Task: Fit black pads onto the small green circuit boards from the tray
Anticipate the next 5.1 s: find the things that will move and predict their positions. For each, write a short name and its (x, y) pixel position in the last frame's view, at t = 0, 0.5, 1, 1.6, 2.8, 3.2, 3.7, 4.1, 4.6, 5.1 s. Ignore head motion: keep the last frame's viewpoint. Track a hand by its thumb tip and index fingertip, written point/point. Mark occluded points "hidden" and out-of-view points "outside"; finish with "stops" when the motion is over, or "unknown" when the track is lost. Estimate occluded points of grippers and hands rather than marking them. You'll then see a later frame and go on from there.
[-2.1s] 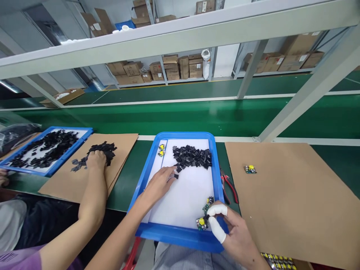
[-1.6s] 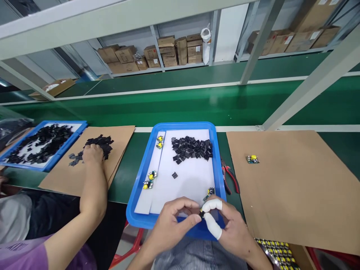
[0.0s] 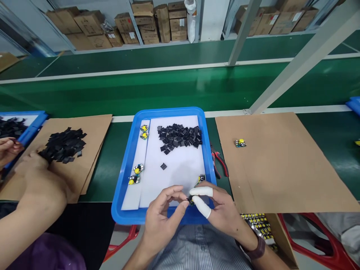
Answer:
green circuit board with yellow transformer: (193, 199) (193, 199) (193, 199) (193, 199) (193, 199) (193, 199) (193, 199) (193, 199) (180, 191) (180, 194)
black square pad: (190, 200) (191, 209) (189, 210) (190, 206) (190, 211) (188, 209) (188, 205) (214, 188) (206, 187) (188, 196)
left hand: (184, 203)/(182, 189) (189, 206)/(187, 204) (186, 209)/(186, 203) (186, 207)/(186, 196) (189, 217)/(189, 212) (189, 214)/(188, 212) (189, 210)/(188, 210) (188, 200)/(185, 188) (178, 193)/(181, 183) (176, 196)/(180, 183)
right hand: (196, 200)/(190, 197) (193, 210)/(190, 208) (192, 216)/(189, 207) (195, 207)/(191, 205) (194, 212)/(188, 207) (194, 208)/(186, 207) (192, 208)/(185, 205) (214, 195)/(211, 186) (210, 193)/(208, 187) (194, 195)/(189, 192)

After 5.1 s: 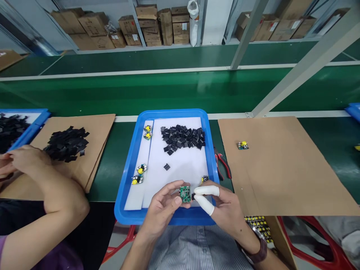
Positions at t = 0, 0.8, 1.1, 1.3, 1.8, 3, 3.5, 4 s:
green circuit board with yellow transformer: (184, 194) (188, 198) (189, 199) (188, 197) (190, 197) (142, 188) (137, 190) (135, 193)
left hand: (181, 196)/(185, 184) (192, 206)/(190, 191) (193, 206)/(192, 192) (192, 204)/(191, 190) (194, 206)/(193, 188) (145, 192)/(148, 180) (139, 191)/(137, 173) (136, 196)/(134, 171)
right hand: (199, 196)/(194, 192) (198, 199)/(195, 200) (197, 199)/(196, 204) (197, 198)/(197, 203) (195, 199)/(196, 198) (209, 196)/(205, 183) (216, 192)/(213, 199) (207, 198)/(205, 196)

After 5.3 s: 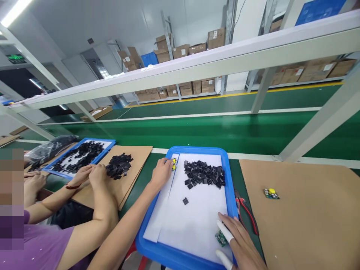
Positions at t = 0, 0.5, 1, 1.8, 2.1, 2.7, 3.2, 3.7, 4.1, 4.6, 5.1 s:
green circuit board with yellow transformer: hidden hidden (191, 224) (174, 224) (180, 232) (187, 224) (195, 221) (198, 226) (199, 234) (201, 234) (203, 236)
green circuit board with yellow transformer: (222, 238) (222, 238) (217, 244) (217, 240) stops
black square pad: (185, 201) (185, 201) (185, 201) (188, 211) (192, 219) (206, 224) (208, 230) (209, 233) (206, 232) stops
left hand: (172, 164)/(173, 162) (201, 218)/(203, 203) (190, 230)/(195, 216) (183, 222)/(184, 217) (190, 222)/(190, 235) (196, 228)/(197, 218) (189, 218)/(195, 213) (195, 225)/(199, 218) (196, 231)/(202, 222) (203, 247)/(202, 224) (205, 248)/(201, 230)
right hand: (225, 244)/(218, 232) (244, 249)/(228, 230) (238, 248)/(221, 240) (188, 211)/(188, 214) (193, 224)/(195, 222) (210, 226)/(208, 223) (213, 232)/(207, 225) (213, 233)/(208, 230) (212, 237)/(208, 231) (212, 241)/(204, 234) (212, 239)/(205, 237)

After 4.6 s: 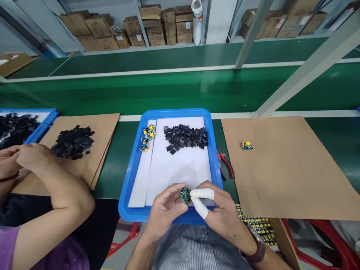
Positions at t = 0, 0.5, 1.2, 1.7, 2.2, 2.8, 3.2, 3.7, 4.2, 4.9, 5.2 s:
green circuit board with yellow transformer: (185, 195) (187, 197) (188, 199) (188, 196) (188, 197) (184, 197) (161, 170) hidden hidden hidden hidden
green circuit board with yellow transformer: (199, 194) (199, 194) (199, 194) (199, 194) (199, 194) (199, 194) (199, 194) (199, 194) (185, 192) (168, 183) (180, 187)
black square pad: (190, 195) (190, 195) (190, 197) (190, 195) (190, 193) (182, 196) hidden hidden hidden hidden hidden
black square pad: hidden hidden hidden hidden hidden hidden hidden hidden hidden (184, 174) (187, 188)
left hand: (187, 206)/(185, 186) (189, 206)/(185, 193) (190, 207)/(188, 194) (193, 204)/(191, 190) (189, 202)/(188, 189) (188, 202)/(184, 189) (163, 173)/(163, 163) (152, 146)/(153, 136) (187, 196)/(191, 185) (163, 185)/(169, 174) (180, 193)/(180, 179)
right hand: (196, 199)/(189, 197) (196, 197)/(189, 199) (196, 202)/(188, 203) (194, 196)/(193, 191) (194, 204)/(189, 193) (191, 207)/(184, 198) (199, 199)/(195, 182) (217, 192)/(212, 181) (180, 151)/(175, 154) (190, 175)/(181, 171) (194, 188)/(187, 185)

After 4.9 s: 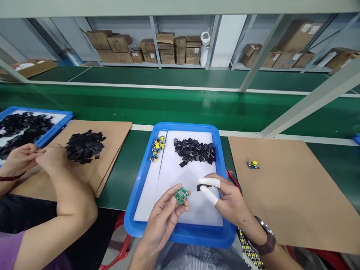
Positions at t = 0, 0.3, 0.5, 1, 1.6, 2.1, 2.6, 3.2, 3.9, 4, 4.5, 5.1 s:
green circuit board with yellow transformer: (181, 196) (193, 200) (197, 203) (200, 206) (201, 206) (199, 203) (196, 208) (159, 141) hidden hidden hidden hidden
black square pad: (199, 187) (202, 202) (202, 203) (201, 205) (201, 205) (200, 200) (194, 207) hidden hidden hidden hidden hidden
left hand: (177, 197)/(182, 186) (193, 208)/(192, 192) (198, 212)/(195, 198) (202, 217)/(198, 202) (202, 215)/(199, 201) (198, 210)/(197, 195) (198, 213)/(197, 200) (158, 144)/(162, 137) (173, 147)/(171, 143) (181, 158)/(178, 154) (182, 157)/(182, 153) (185, 171)/(185, 163)
right hand: (204, 189)/(196, 184) (208, 203)/(203, 199) (208, 207)/(202, 203) (208, 210)/(201, 209) (206, 208)/(200, 206) (206, 208)/(200, 198) (205, 219)/(196, 204) (206, 212)/(199, 202) (205, 217)/(196, 208) (205, 217)/(196, 208) (232, 202)/(225, 190) (249, 173)/(245, 163)

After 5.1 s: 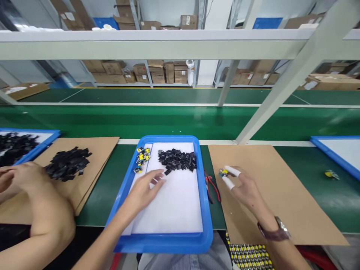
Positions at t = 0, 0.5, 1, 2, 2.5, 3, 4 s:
green circuit board with yellow transformer: (224, 173) (163, 214) (156, 209) (180, 216) (180, 216) (181, 217) (179, 215)
black square pad: (167, 172) (166, 175) (174, 185) (184, 212) (183, 213) (184, 214) hidden
left hand: (166, 180)/(167, 173) (167, 216)/(169, 205) (152, 207)/(158, 201) (179, 225)/(179, 209) (180, 226)/(181, 210) (183, 226)/(184, 210) (179, 222)/(180, 208)
right hand: (224, 178)/(220, 168) (180, 178)/(173, 182) (179, 185)/(169, 181) (190, 216)/(184, 213) (189, 218)/(184, 218) (189, 218)/(186, 221) (185, 225)/(178, 215)

